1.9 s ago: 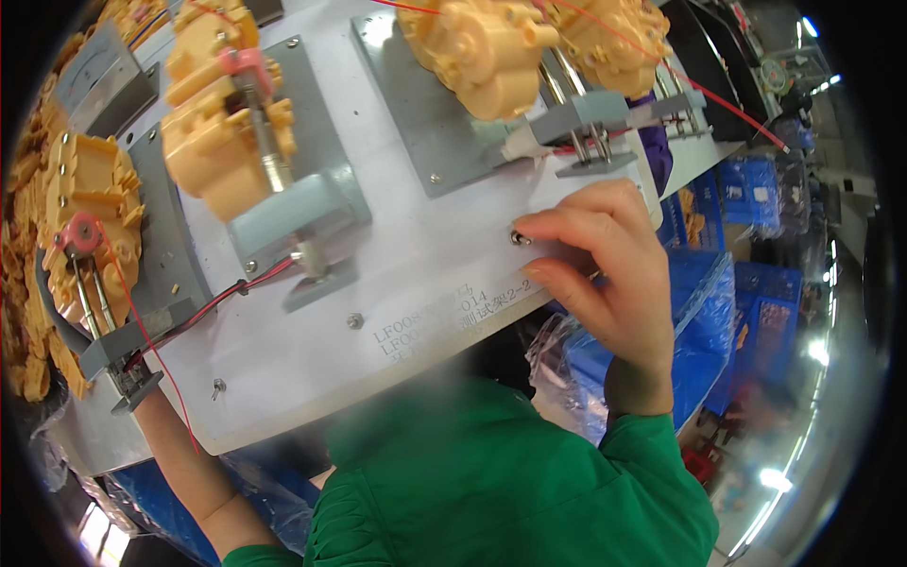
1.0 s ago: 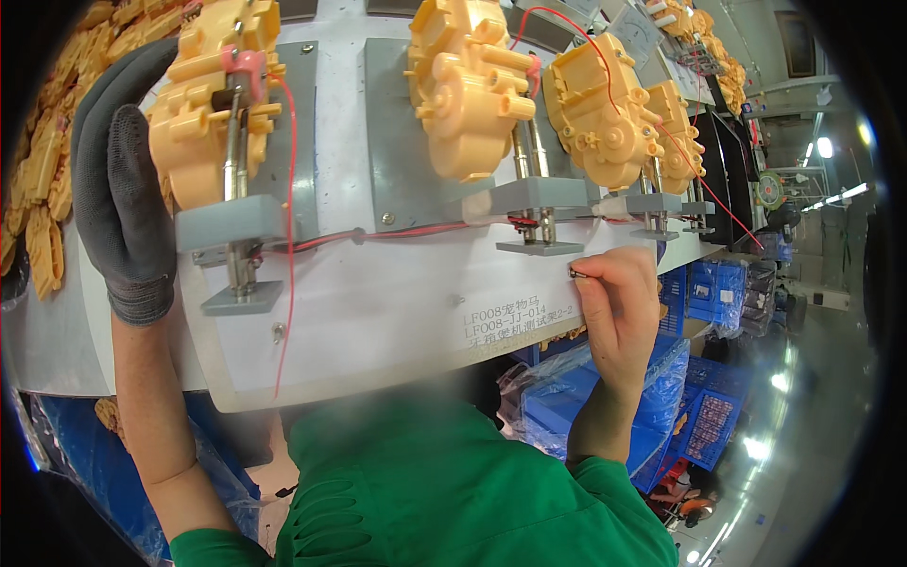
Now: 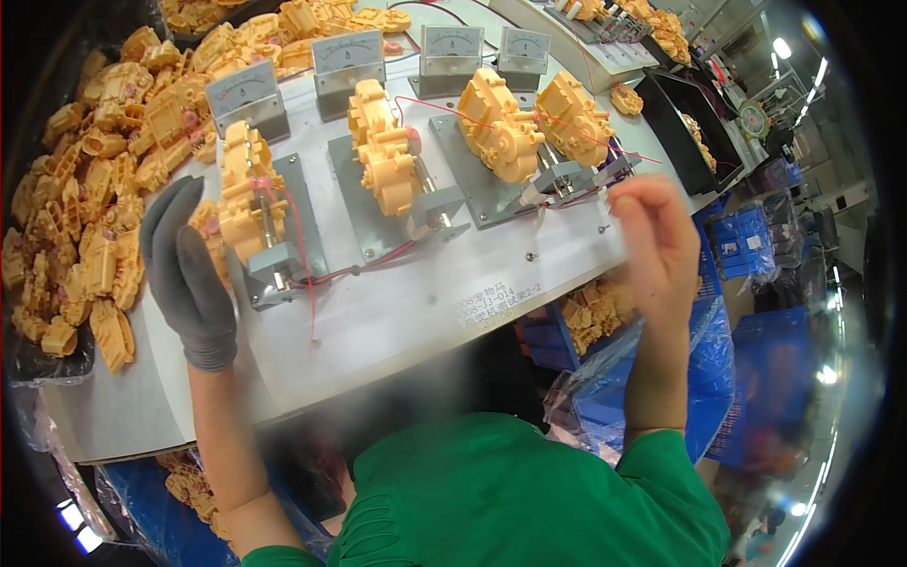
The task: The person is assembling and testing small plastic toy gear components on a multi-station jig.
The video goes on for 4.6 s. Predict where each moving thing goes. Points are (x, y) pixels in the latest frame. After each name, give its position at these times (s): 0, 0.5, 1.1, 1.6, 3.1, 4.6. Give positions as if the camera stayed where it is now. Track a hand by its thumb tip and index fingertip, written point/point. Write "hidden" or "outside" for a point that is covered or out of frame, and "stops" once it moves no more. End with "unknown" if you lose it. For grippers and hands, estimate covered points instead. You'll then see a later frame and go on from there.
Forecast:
left hand: (180, 234)/(188, 187) (170, 230)/(181, 184) (167, 232)/(177, 182) (173, 229)/(183, 182) (172, 233)/(179, 182) (343, 138)/(370, 106)
right hand: (613, 207)/(609, 196) (630, 172)/(607, 155) (550, 273)/(547, 250) (568, 121)/(544, 101) (577, 113)/(546, 95) (577, 238)/(584, 210)

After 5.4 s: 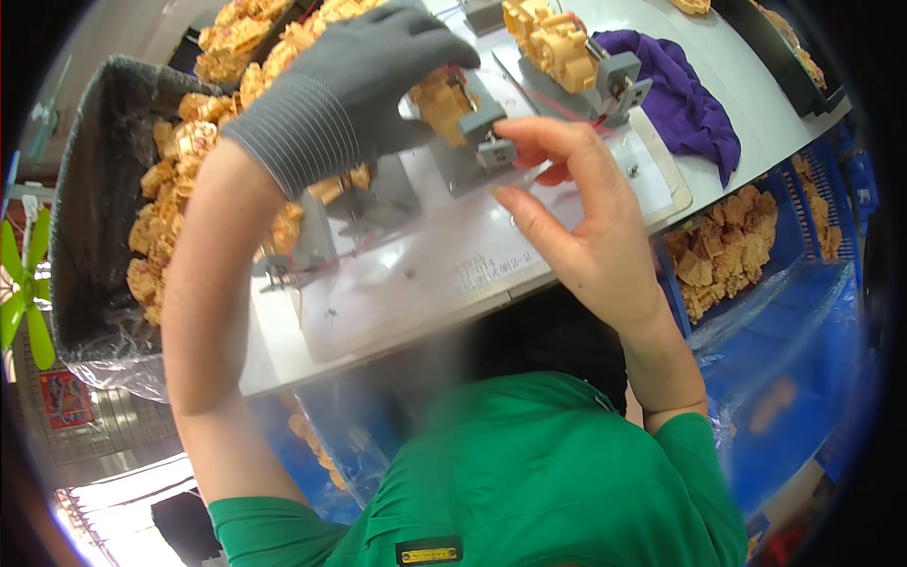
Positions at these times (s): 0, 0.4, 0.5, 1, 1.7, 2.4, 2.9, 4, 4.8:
left hand: (425, 114)/(482, 59) (404, 112)/(427, 41) (382, 109)/(426, 37) (384, 117)/(431, 39) (421, 116)/(467, 71) (435, 108)/(462, 73) (427, 100)/(471, 61) (435, 102)/(468, 67) (342, 68)/(350, 7)
right hand: (515, 196)/(512, 132) (540, 231)/(536, 208) (535, 231)/(533, 215) (536, 220)/(536, 210) (526, 224)/(536, 216) (528, 223)/(533, 212) (529, 215)/(538, 208) (532, 217)/(538, 211) (513, 78)/(493, 52)

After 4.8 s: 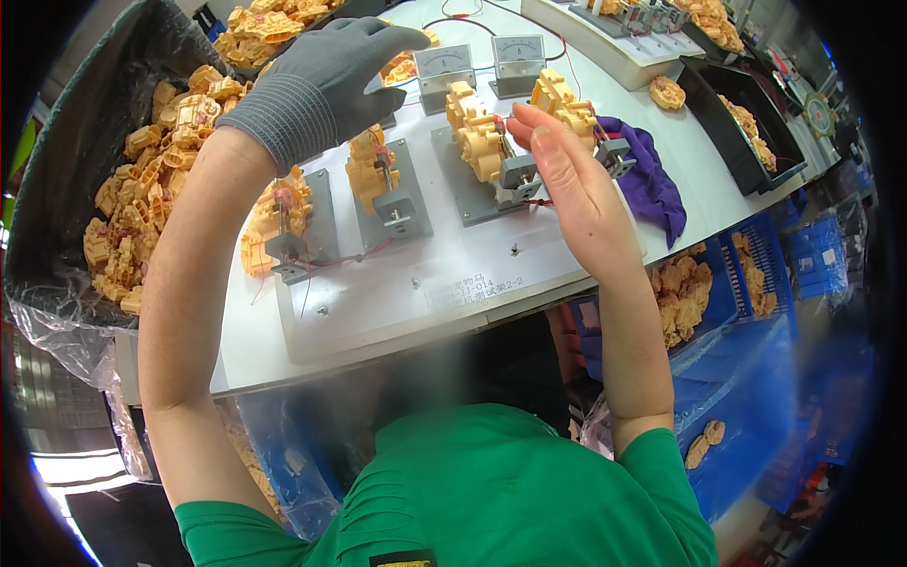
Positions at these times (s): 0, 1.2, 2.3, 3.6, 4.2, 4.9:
yellow plastic gearbox with red wire: (476, 132) (485, 130) (429, 97) (432, 102) (479, 132) (466, 123)
left hand: (391, 88)/(418, 38) (432, 145)/(500, 92) (404, 117)/(450, 86) (421, 115)/(457, 94) (444, 141)/(507, 107) (442, 130)/(485, 98)
right hand: (549, 138)/(522, 114) (539, 230)/(546, 195) (463, 203)/(460, 203) (468, 214)/(466, 214) (527, 264)/(535, 218) (499, 238)/(525, 212)

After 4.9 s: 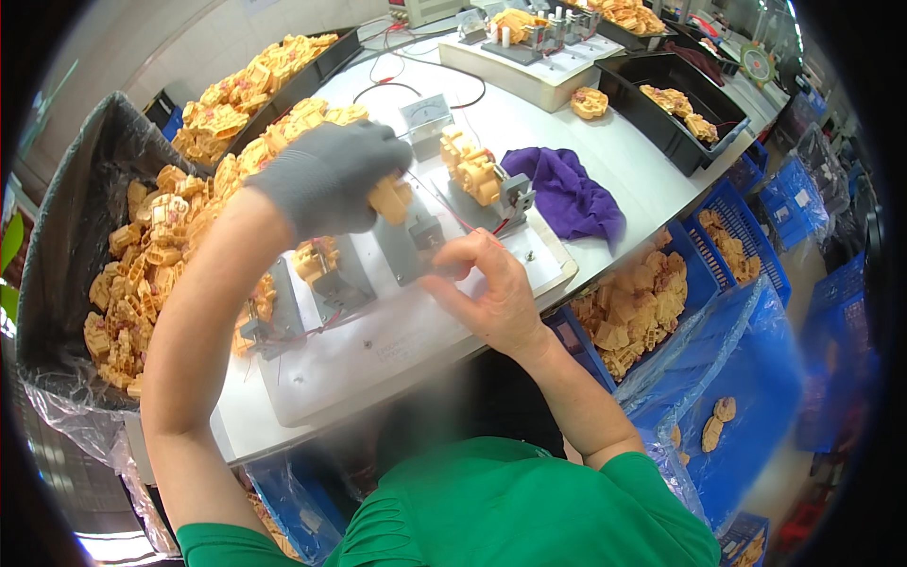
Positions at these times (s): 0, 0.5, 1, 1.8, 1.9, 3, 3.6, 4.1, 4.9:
yellow plastic gearbox with red wire: (388, 193) (514, 149) (551, 14) (579, 40) (580, 42) (543, 41) stops
left hand: (363, 207)/(392, 171) (388, 207)/(332, 101) (233, 390)/(211, 379) (243, 389)/(220, 375) (246, 395)/(221, 381) (261, 362)/(242, 347) (265, 362)/(252, 345) (260, 373)/(248, 355) (269, 377)/(255, 359)
right hand: (426, 289)/(442, 262) (537, 159)/(522, 137) (563, 1)/(555, 18) (599, 46)/(603, 37) (590, 46)/(597, 32) (629, 51)/(623, 38) (425, 312)/(415, 296) (401, 338)/(395, 326) (346, 405)/(314, 380)

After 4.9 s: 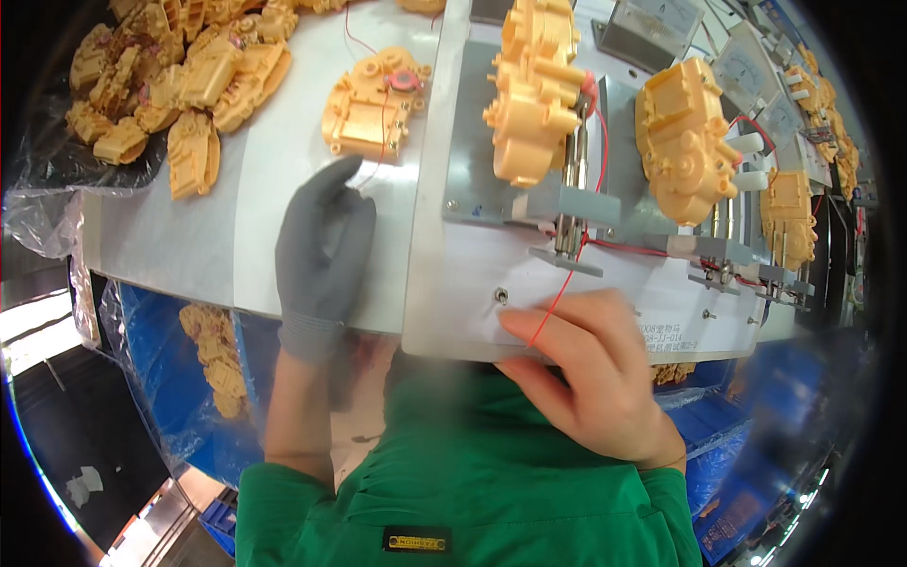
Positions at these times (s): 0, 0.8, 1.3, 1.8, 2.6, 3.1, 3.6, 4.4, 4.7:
yellow plastic gearbox with red wire: (536, 88) (536, 88) (536, 88) (536, 88) (504, 48) outside (184, 335) hidden hidden
left hand: (362, 210)/(349, 167) (367, 219)/(359, 175) (355, 213)/(345, 168) (467, 26)/outside (586, 62)/outside outside (176, 344)/(167, 336) (402, 272)/(416, 206) (408, 288)/(423, 217)
right hand: (526, 362)/(532, 325) (513, 305)/(524, 291) (507, 310)/(525, 287) (516, 311)/(565, 222) (513, 329)/(565, 221) (493, 358)/(542, 259) (602, 338)/(650, 299) (634, 311)/(641, 298) (629, 321)/(640, 303)

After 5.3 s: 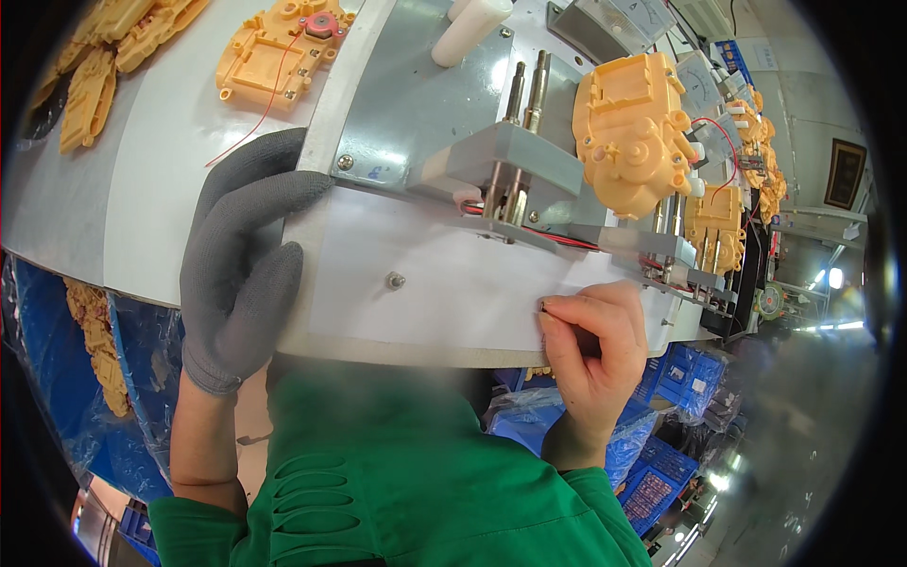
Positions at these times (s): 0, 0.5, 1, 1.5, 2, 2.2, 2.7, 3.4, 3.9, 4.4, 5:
yellow plastic gearbox with red wire: (633, 135) (633, 135) (633, 135) (633, 135) (627, 161) (635, 176) (625, 163) (626, 116) (574, 99) (732, 22) hidden
left hand: (289, 267)/(310, 182) (285, 261)/(307, 176) (287, 250)/(309, 162) (696, 117)/(723, 25) (616, 122)/(654, 91) (642, 135)/(665, 105) (617, 172)/(636, 140) (640, 43)/(696, 64) (673, 151)/(619, 33) (757, 49)/outside (65, 334)/(50, 344)
right hand: (541, 319)/(553, 306) (543, 318)/(560, 307) (623, 302)/(685, 253) (615, 286)/(666, 232) (578, 288)/(642, 220) (572, 289)/(638, 215) (570, 291)/(640, 220) (564, 301)/(637, 224) (568, 308)/(640, 232) (562, 333)/(613, 269) (678, 332)/(683, 319)

